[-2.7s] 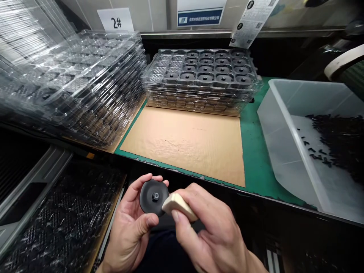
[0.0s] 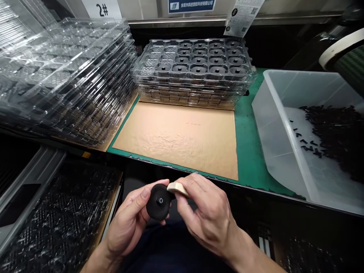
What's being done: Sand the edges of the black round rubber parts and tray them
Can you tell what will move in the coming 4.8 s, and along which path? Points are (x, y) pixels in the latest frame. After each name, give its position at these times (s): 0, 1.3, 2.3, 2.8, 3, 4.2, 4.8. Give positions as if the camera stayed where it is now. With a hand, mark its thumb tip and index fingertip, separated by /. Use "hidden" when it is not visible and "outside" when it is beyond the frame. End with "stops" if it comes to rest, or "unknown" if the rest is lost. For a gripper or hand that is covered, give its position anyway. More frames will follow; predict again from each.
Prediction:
black round rubber part: (159, 202) (161, 214) (156, 192) (156, 191) (161, 203) (160, 188) (159, 198)
beige sanding block: (179, 190) (167, 209) (174, 189) (174, 194) (170, 195) (172, 196) (167, 187)
left hand: (151, 187)/(166, 182) (161, 190)/(172, 205) (147, 182)/(160, 174) (147, 182)/(159, 174) (156, 187)/(170, 187) (156, 192)/(155, 174) (149, 193)/(157, 181)
right hand: (184, 193)/(176, 200) (176, 204)/(163, 203) (178, 190)/(173, 195) (176, 191)/(172, 198) (175, 196)/(169, 197) (172, 191)/(176, 203) (172, 188)/(166, 191)

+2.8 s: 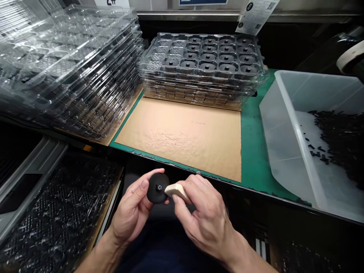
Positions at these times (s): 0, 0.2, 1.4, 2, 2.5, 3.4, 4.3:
black round rubber part: (158, 188) (163, 201) (162, 185) (161, 196) (159, 188) (170, 205) (178, 197)
beige sanding block: (177, 192) (173, 193) (175, 194) (170, 185) (188, 201) (182, 228) (187, 220)
left hand: (150, 179)/(162, 171) (159, 184)/(173, 185) (159, 189)/(157, 171) (152, 190)/(159, 178) (161, 175)/(165, 170) (179, 191)/(172, 189) (176, 187)/(175, 182)
right hand: (180, 189)/(175, 196) (179, 194)/(171, 195) (174, 189)/(178, 201) (175, 186)/(169, 189) (185, 182)/(180, 193) (178, 201)/(188, 221) (183, 200)/(185, 214)

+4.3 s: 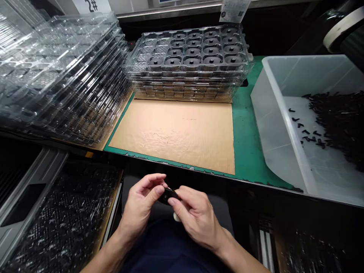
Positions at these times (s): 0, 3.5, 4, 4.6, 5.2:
beige sanding block: (177, 217) hidden hidden hidden (205, 113)

